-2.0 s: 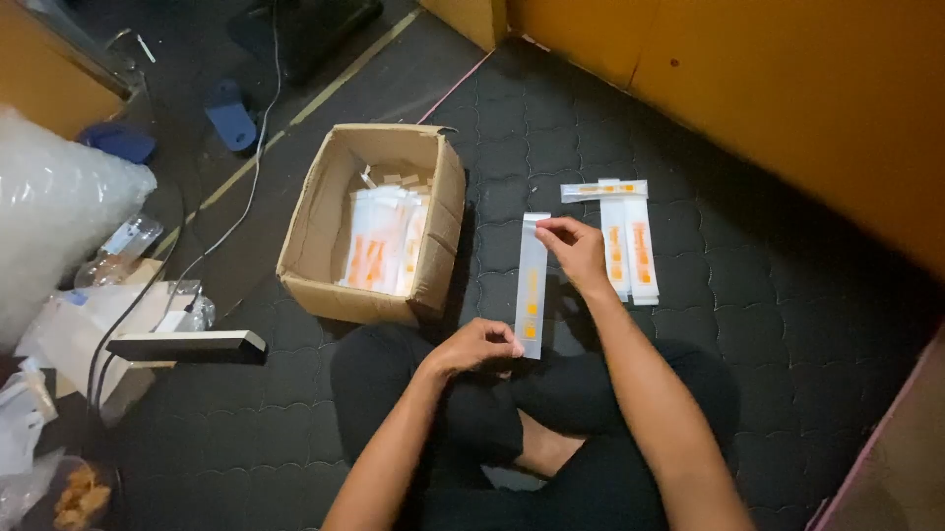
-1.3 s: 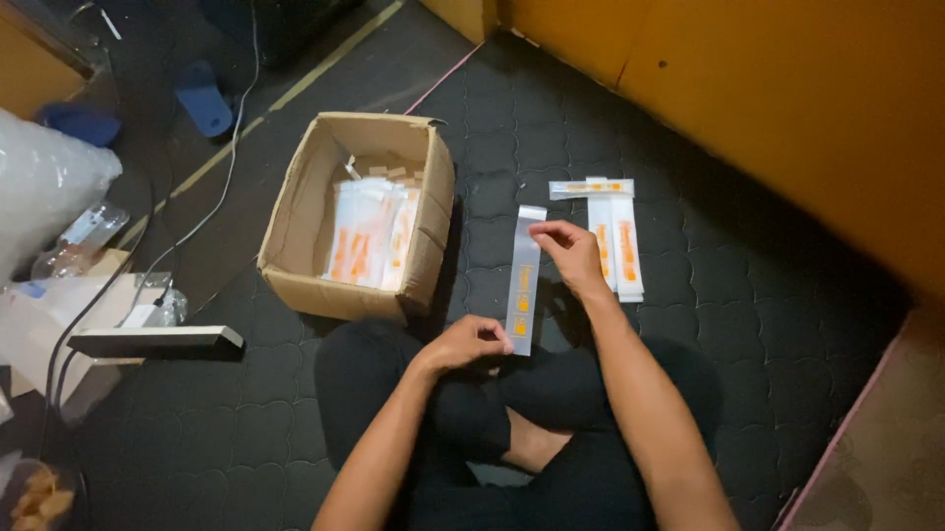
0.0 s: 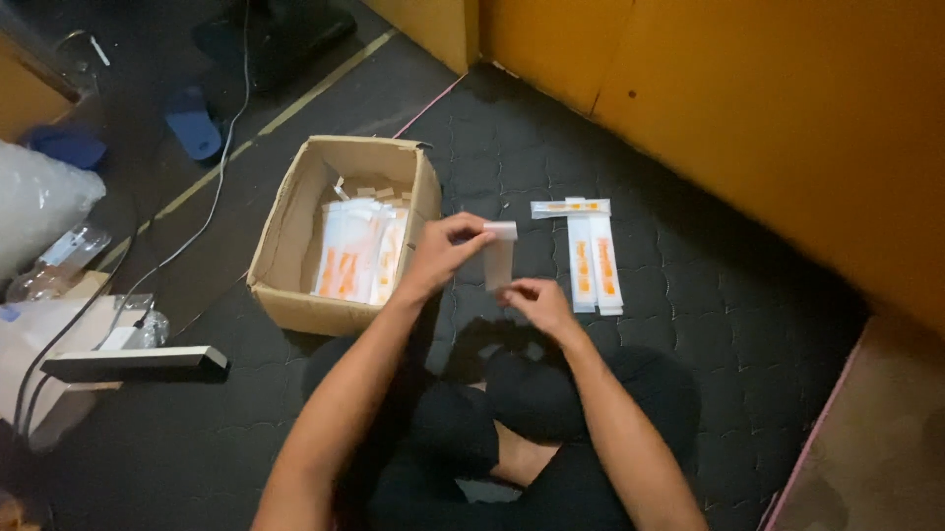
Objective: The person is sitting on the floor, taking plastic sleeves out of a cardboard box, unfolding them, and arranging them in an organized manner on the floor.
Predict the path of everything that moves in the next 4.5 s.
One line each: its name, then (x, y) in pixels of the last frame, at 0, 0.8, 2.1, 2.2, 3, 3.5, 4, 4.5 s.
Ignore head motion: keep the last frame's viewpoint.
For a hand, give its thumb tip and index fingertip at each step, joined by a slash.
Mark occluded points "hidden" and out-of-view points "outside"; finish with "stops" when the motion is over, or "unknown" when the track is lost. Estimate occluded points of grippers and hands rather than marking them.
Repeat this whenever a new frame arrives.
translucent plastic sleeve with orange print: (499, 263) (488, 293) (485, 310) (486, 308) (484, 309) (483, 309) (511, 269) (525, 288)
left hand: (494, 240)/(492, 235) (485, 249)/(482, 207) (485, 248)/(484, 258) (485, 247)/(484, 258) (487, 248)/(486, 256) (485, 248)/(485, 257) (464, 239)/(465, 242) (460, 297)/(459, 293)
right hand: (505, 299)/(502, 293) (484, 341)/(488, 345) (474, 350)/(476, 344) (475, 349)/(476, 342) (473, 351)/(474, 345) (472, 351)/(472, 345) (540, 300)/(543, 300) (570, 283)/(574, 280)

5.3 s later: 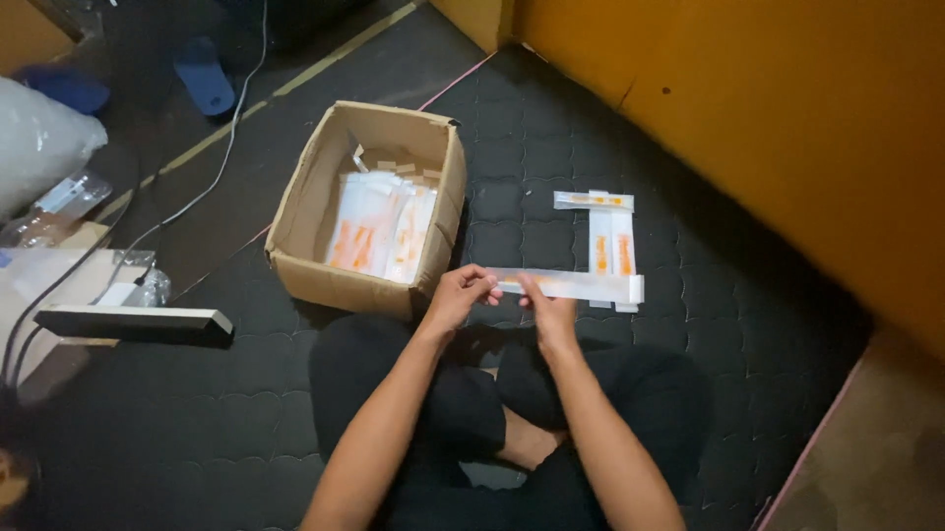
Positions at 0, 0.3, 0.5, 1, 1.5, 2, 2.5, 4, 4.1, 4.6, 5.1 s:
translucent plastic sleeve with orange print: (565, 285) (546, 274) (542, 274) (540, 273) (539, 276) (542, 272) (547, 276) (549, 281) (548, 280) (551, 281) (553, 286)
left hand: (493, 281)/(497, 281) (481, 272)/(484, 273) (477, 265)/(479, 268) (471, 267)/(476, 270) (471, 267)/(476, 265) (474, 260)/(481, 261) (484, 270)/(480, 261) (479, 272)/(486, 268) stops
right hand: (521, 277)/(526, 284) (604, 272)/(608, 278) (604, 277)/(605, 280) (607, 277)/(606, 274) (608, 280)/(607, 276) (607, 278)/(609, 277) (600, 282)/(616, 264) (601, 286)/(608, 282) (601, 287)/(608, 283) (579, 290)/(581, 291) (531, 279)/(538, 286)

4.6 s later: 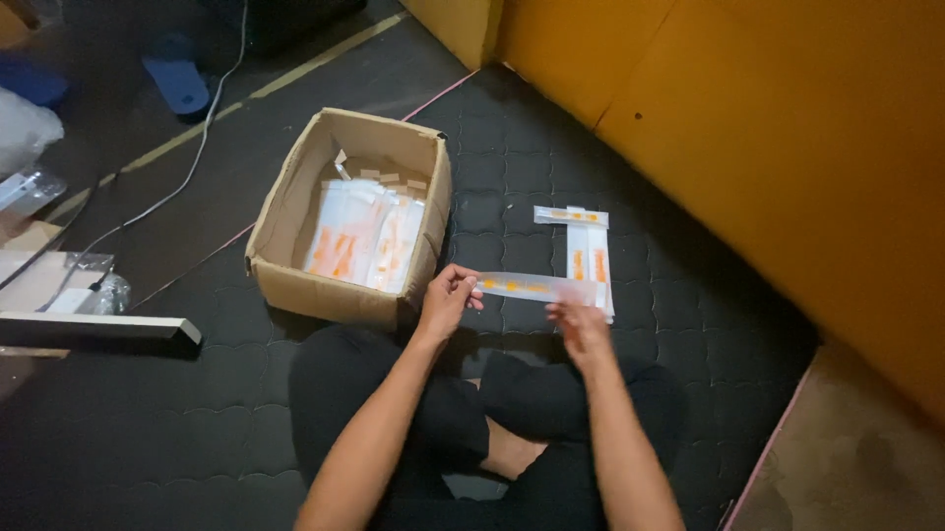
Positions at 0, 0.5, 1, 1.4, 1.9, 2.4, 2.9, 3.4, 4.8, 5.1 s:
translucent plastic sleeve with orange print: (540, 288) (543, 293) (543, 292) (528, 294) (520, 296) (521, 291) (522, 290) (526, 291) (511, 292) (525, 294)
left hand: (472, 280)/(479, 275) (474, 283)/(481, 277) (479, 292)/(484, 289) (497, 354)/(498, 350) (506, 365)/(505, 360) (508, 356)/(508, 354) (511, 355)/(507, 351) (514, 353)/(509, 345) (516, 272)/(510, 242) (530, 293)/(530, 281)
right hand: (568, 297)/(569, 298) (521, 286)/(528, 293) (583, 289)/(585, 295) (545, 256)/(553, 248) (523, 256)/(540, 255) (523, 252)/(538, 252) (523, 252)/(534, 248) (526, 253)/(532, 245) (509, 308)/(509, 320) (524, 301)/(521, 309)

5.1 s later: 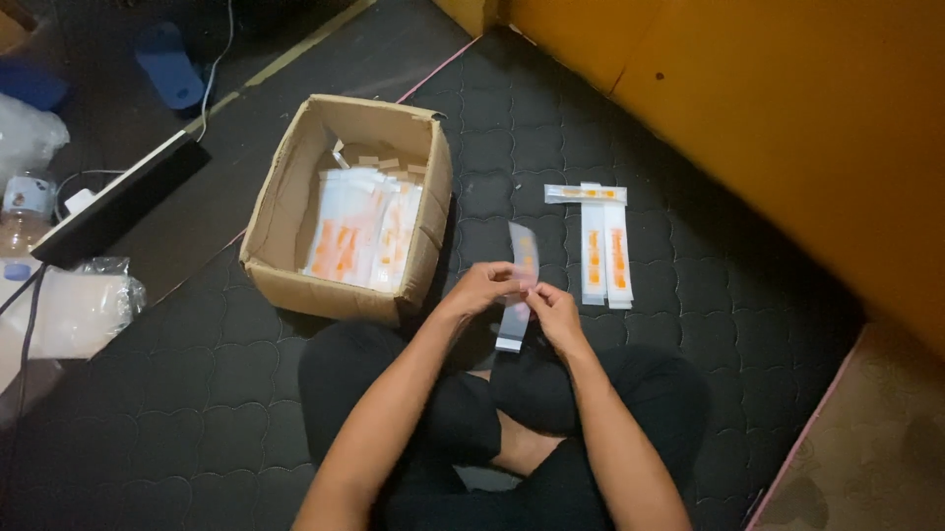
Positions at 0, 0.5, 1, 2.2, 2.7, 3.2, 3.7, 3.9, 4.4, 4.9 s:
translucent plastic sleeve with orange print: (521, 286) (507, 304) (496, 291) (495, 296) (521, 275) (540, 259) stops
left hand: (525, 287)/(527, 273) (521, 237)/(518, 237) (508, 226)/(505, 227) (508, 232)/(506, 236) (483, 224)/(485, 226) (465, 252)/(467, 250) (461, 255)/(462, 245) (460, 258)/(472, 257) stops
right hand: (521, 293)/(519, 301) (499, 313)/(505, 325) (493, 344)/(494, 342) (490, 348)/(489, 344) (556, 315)/(555, 313) (597, 265)/(600, 266) (591, 261)/(595, 274) stops

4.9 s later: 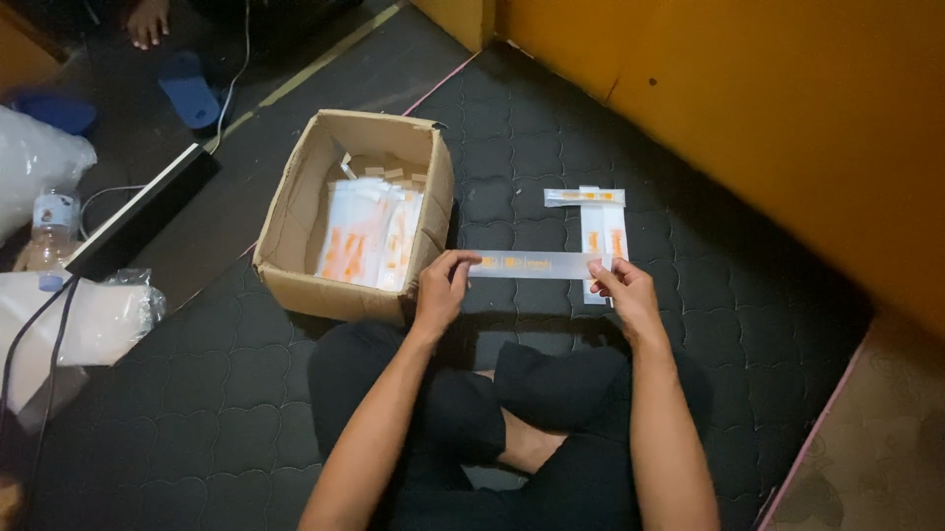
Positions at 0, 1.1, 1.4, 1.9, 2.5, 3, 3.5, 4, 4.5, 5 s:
left hand: (465, 264)/(481, 260) (471, 277)/(482, 259) (475, 269)/(481, 259) (475, 263)/(480, 262) (478, 269)/(480, 270) (477, 266)/(480, 267) (477, 267)/(479, 269) (479, 266)/(481, 267) stops
right hand: (592, 266)/(595, 273) (600, 266)/(610, 256) (608, 267)/(607, 259) (591, 273)/(596, 266) (596, 268)/(599, 267) (596, 269)/(597, 267) (595, 267)/(596, 269) (509, 277)/(514, 276) (563, 262)/(565, 274) (592, 257)/(596, 258)

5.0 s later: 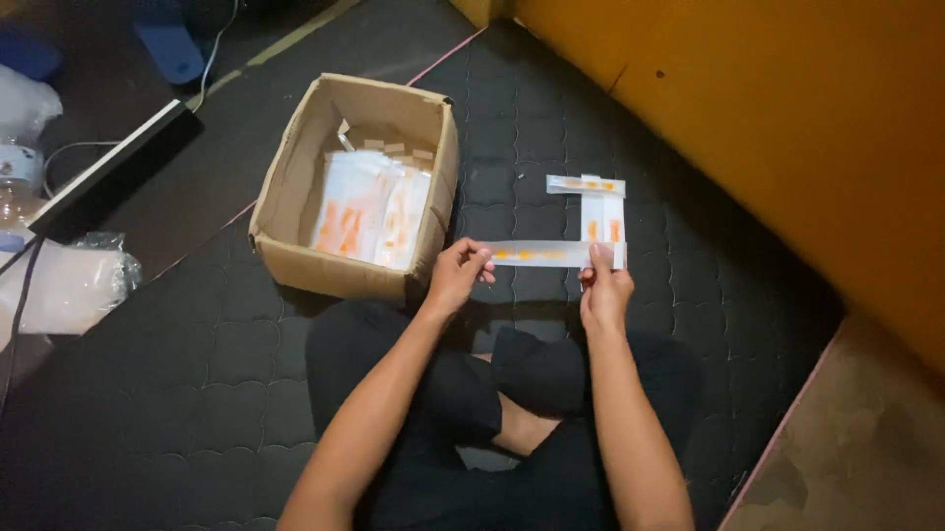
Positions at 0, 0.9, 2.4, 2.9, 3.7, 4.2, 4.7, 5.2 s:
translucent plastic sleeve with orange print: (551, 254) (558, 242) (599, 237) (593, 246) (605, 231) (601, 223) (601, 220) (561, 216)
left hand: (486, 253)/(490, 254) (510, 292)/(511, 282) (522, 298)/(522, 290) (529, 300)/(531, 292) (526, 304)/(529, 295) (526, 304)/(530, 296) (528, 300)/(530, 291) (372, 142)/(381, 148)
right hand: (594, 245)/(598, 246) (558, 243)/(560, 237) (604, 234)/(605, 235) (588, 252)/(591, 237) (573, 256)/(588, 234) (573, 261)/(587, 239) (575, 252)/(593, 229) (439, 172)/(433, 150)

